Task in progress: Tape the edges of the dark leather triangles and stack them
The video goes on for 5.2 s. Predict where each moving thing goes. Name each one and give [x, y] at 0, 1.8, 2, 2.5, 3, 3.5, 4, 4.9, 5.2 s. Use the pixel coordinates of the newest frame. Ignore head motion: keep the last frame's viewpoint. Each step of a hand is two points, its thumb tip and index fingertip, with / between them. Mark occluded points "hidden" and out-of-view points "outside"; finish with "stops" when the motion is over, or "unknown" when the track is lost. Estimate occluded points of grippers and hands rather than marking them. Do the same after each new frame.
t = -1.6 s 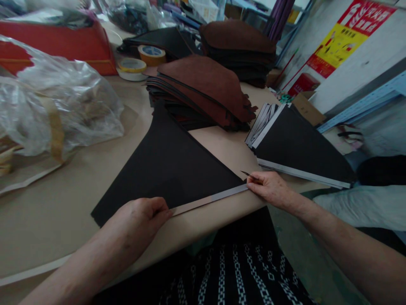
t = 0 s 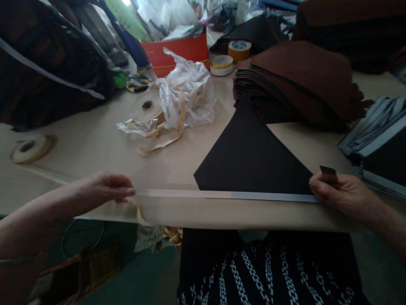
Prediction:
yellow-handled blade: [330, 176] [305, 180] [279, 181] [216, 183] [214, 203] [215, 201] [215, 201] [214, 203] [212, 206]
pale adhesive tape strip: [222, 195] [197, 195] [172, 193] [173, 196] [196, 196] [198, 197] [196, 199] [193, 198] [192, 197]
left hand: [133, 186]/[130, 202] [90, 185]/[69, 194] [90, 185]/[70, 194] [135, 181]/[136, 172] [192, 194]/[190, 193] [191, 198]/[188, 202] [196, 199]/[192, 208] [188, 199]/[182, 205] [187, 196]/[181, 203]
right hand: [311, 184]/[313, 192] [282, 191]/[281, 190] [229, 202]/[224, 208] [208, 182]/[210, 194] [205, 198]/[208, 204] [207, 198]/[211, 202] [207, 198]/[211, 203] [206, 197]/[209, 204] [206, 201]/[201, 198]

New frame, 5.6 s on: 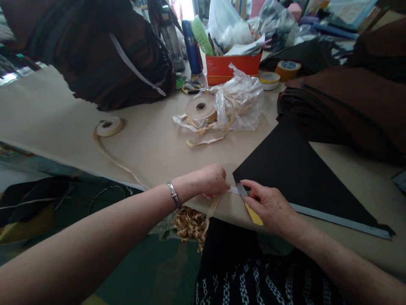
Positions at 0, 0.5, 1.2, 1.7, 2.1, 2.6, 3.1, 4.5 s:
dark leather triangle: [295, 171] [295, 171] [279, 168] [303, 200] [309, 204] [314, 225] stops
yellow-handled blade: [249, 204] [245, 202] hidden hidden hidden [378, 223] [322, 195] [361, 157]
pale adhesive tape strip: [233, 190] [164, 184] [249, 215] [272, 203] [285, 207] [301, 212] [299, 206] [290, 177]
left hand: [228, 190]/[223, 194] [239, 199]/[230, 207] [249, 212]/[234, 221] [269, 205]/[261, 217] [280, 206]/[269, 219] [294, 212]/[280, 225] [289, 210]/[277, 221] [258, 181]/[247, 192]
right hand: [246, 197]/[239, 184] [244, 198]/[237, 187] [347, 197]/[336, 192] [395, 295]/[371, 278] [355, 202]/[339, 186] [350, 227]/[337, 221] [316, 201]/[323, 208] [363, 164]/[359, 163]

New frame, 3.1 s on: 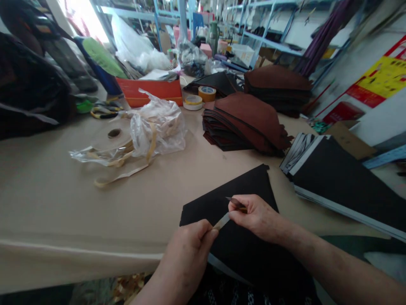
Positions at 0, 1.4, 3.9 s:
yellow-handled blade: [237, 204] [264, 158] [191, 191]
pale adhesive tape strip: [222, 222] [222, 189] [143, 234]
left hand: [215, 230]/[205, 249] [188, 207]/[179, 224] [83, 251]/[84, 256]
right hand: [234, 211]/[239, 216] [266, 163]/[265, 162] [191, 197]/[192, 201]

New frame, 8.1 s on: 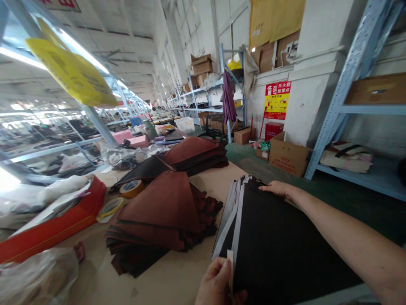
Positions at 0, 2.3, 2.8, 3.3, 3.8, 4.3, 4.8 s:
dark leather triangle: [279, 246] outside stops
dark leather triangle: [162, 202] [149, 204] [132, 193] outside outside stops
yellow-handled blade: hidden [148, 227] [133, 270] outside outside outside outside
pale adhesive tape strip: [230, 264] hidden hidden hidden hidden outside outside
right hand: [258, 188]/[264, 196] [151, 227]/[158, 222] [119, 193]/[130, 186] outside outside outside outside

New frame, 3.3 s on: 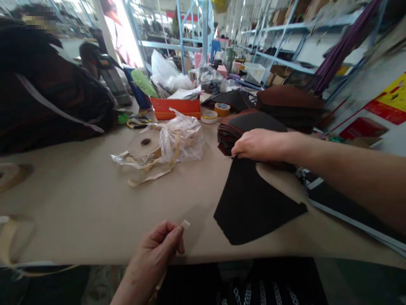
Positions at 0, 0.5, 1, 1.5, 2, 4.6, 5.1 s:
dark leather triangle: [251, 203] [240, 191] stops
yellow-handled blade: [249, 171] [246, 204] [254, 219] [299, 201] [309, 201] [307, 193] [219, 258]
pale adhesive tape strip: [185, 225] [228, 231] [242, 233] [264, 222] [260, 221] [197, 240] [155, 253]
left hand: [184, 226]/[180, 245] [226, 230]/[221, 245] [242, 235]/[241, 241] [236, 236]/[228, 251] [225, 230]/[219, 245] [53, 263]/[21, 300] unknown
right hand: [235, 161]/[233, 162] [236, 213]/[233, 216] [246, 232]/[252, 236] [291, 212]/[294, 215] [307, 208]/[308, 212] [290, 195]/[294, 201] [222, 250]/[214, 244]

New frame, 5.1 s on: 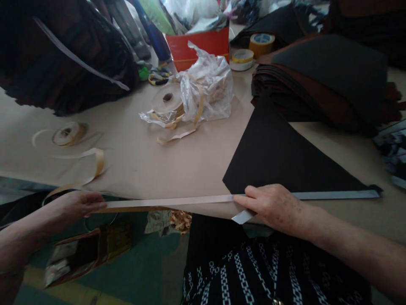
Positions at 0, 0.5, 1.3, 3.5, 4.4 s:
yellow-handled blade: [244, 217] [245, 214] [246, 210] outside [351, 136]
pale adhesive tape strip: [184, 202] [186, 203] [150, 215] [288, 205] [292, 169]
right hand: [248, 211]/[239, 204] [248, 200]/[237, 188] [242, 204]/[232, 191] [369, 222]/[351, 216] [343, 145]/[342, 149]

